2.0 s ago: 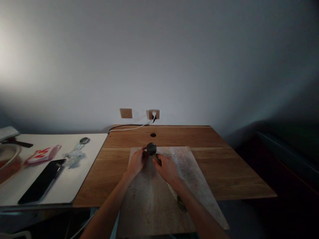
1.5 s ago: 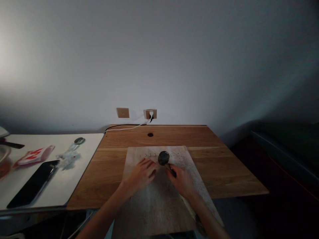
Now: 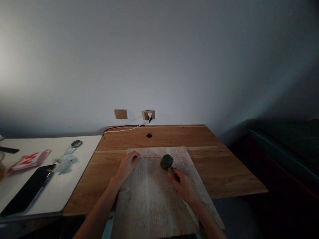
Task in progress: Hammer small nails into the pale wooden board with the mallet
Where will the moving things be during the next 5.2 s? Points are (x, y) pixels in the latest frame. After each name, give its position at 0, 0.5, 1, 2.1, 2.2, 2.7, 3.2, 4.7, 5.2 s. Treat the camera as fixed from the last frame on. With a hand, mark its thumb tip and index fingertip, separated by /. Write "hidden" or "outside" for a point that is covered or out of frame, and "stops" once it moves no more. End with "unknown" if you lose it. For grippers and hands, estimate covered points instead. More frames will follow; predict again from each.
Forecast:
black-headed mallet with pale handle: (178, 180) (178, 180) (167, 173) (152, 168) (156, 171) (173, 188) (230, 178) stops
pale wooden board: (159, 185) (159, 185) (159, 185) (159, 185) (159, 185) (159, 185) (161, 184) (211, 174) (211, 174)
left hand: (138, 157)/(140, 158) (138, 158)/(140, 159) (139, 158)/(140, 157) (137, 159)/(139, 151) (137, 158)/(139, 151) (139, 157)/(139, 150) (121, 191)/(121, 180) (167, 165)/(171, 168) (169, 168)/(169, 167)
right hand: (169, 173)/(169, 178) (169, 173)/(169, 177) (159, 167)/(159, 171) (145, 163)/(146, 165) (148, 163)/(149, 167) (176, 177)/(175, 184) (198, 194)/(194, 188) (270, 202)/(271, 198) (272, 204)/(271, 199)

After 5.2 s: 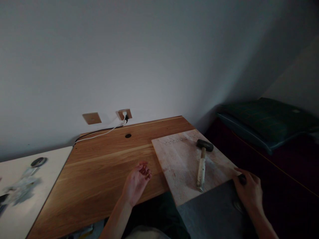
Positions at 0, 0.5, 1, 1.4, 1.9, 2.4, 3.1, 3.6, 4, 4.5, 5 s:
pale wooden board: (189, 161) (189, 161) (189, 160) (189, 161) (169, 170) (140, 182) stops
left hand: (143, 166)/(145, 165) (142, 178)/(142, 167) (166, 177)/(167, 175) (180, 188)/(177, 174) (156, 199)/(154, 184) (109, 218)/(115, 204) (111, 201)/(116, 197) (114, 163)/(120, 159) (114, 162)/(121, 159) (116, 159)/(120, 159) (121, 160)/(123, 162)
right hand: (233, 174)/(233, 170) (233, 174)/(232, 169) (233, 173)/(233, 167) (237, 169)/(239, 167) (220, 176)/(220, 172) (192, 188)/(191, 181) (169, 167)/(164, 156) (163, 152)/(160, 149) (155, 146)/(156, 147) (153, 148)/(152, 148) (149, 149)/(148, 150)

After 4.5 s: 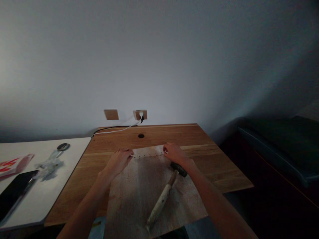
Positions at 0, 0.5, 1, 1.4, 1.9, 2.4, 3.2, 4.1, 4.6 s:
left hand: (129, 157)/(133, 157) (134, 158)/(136, 161) (135, 157)/(134, 159) (142, 166)/(143, 168) (144, 168)/(146, 170) (136, 159)/(142, 158) (138, 159)/(144, 158) (146, 157)/(148, 160) (136, 188)/(142, 180)
right hand: (166, 152)/(164, 152) (162, 153)/(160, 154) (162, 152)/(158, 152) (158, 159)/(156, 156) (160, 157)/(158, 158) (154, 153)/(154, 151) (151, 155)/(149, 157) (156, 170)/(150, 170) (152, 175)/(145, 170)

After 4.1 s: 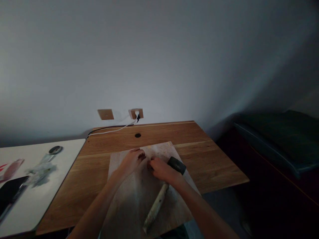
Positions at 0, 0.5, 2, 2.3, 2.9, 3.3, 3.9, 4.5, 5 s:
black-headed mallet with pale handle: (165, 186) (165, 186) (165, 186) (165, 186) (165, 186) (165, 186) (182, 195) (191, 195) (188, 195)
pale wooden board: (147, 184) (147, 184) (111, 181) (111, 181) (149, 187) stops
left hand: (143, 157)/(145, 159) (133, 190)/(139, 181) (54, 229)/(69, 211) (49, 222)/(67, 204) (107, 219)/(107, 207) (126, 194)/(133, 185) (135, 180)/(140, 174) (161, 189)/(165, 172) (136, 191)/(142, 185)
right hand: (153, 169)/(148, 170) (148, 175)/(142, 170) (152, 200)/(150, 188) (151, 201)/(148, 189) (197, 192)/(196, 186) (170, 197)/(169, 182) (180, 199)/(181, 187) (193, 196)/(182, 192) (184, 203)/(182, 191)

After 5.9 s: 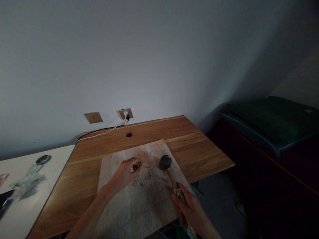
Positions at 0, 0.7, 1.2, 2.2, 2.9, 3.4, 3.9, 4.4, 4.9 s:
black-headed mallet with pale handle: (176, 188) (176, 188) (176, 188) (176, 186) (171, 165) (169, 166) (169, 167) (169, 167) (172, 169)
small metal nail: (140, 165) (155, 148) (158, 146) (156, 148) stops
left hand: (139, 167)/(143, 166) (152, 153)/(157, 150) (155, 152)/(159, 151) (156, 153)/(158, 149) (156, 152)/(157, 151) (155, 151)/(157, 150) (156, 151)/(157, 151) (156, 151)/(157, 151) (156, 153)/(157, 147)

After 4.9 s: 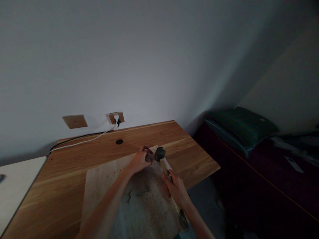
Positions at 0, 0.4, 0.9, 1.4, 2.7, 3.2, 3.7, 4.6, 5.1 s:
black-headed mallet with pale handle: (169, 178) (170, 179) (169, 179) (169, 179) (167, 177) (160, 179) (166, 185) (168, 188) (168, 188)
left hand: (150, 161)/(152, 154) (140, 174)/(139, 171) (139, 165)/(142, 167) (144, 159)/(146, 159) (141, 161)/(144, 161) unknown
right hand: (163, 174)/(163, 179) (163, 175)/(163, 180) (163, 175)/(164, 180) (164, 174)/(164, 178) (160, 174)/(162, 182) (153, 176)/(156, 182) (158, 182)/(160, 189) (162, 188)/(160, 188) (162, 187)/(161, 191)

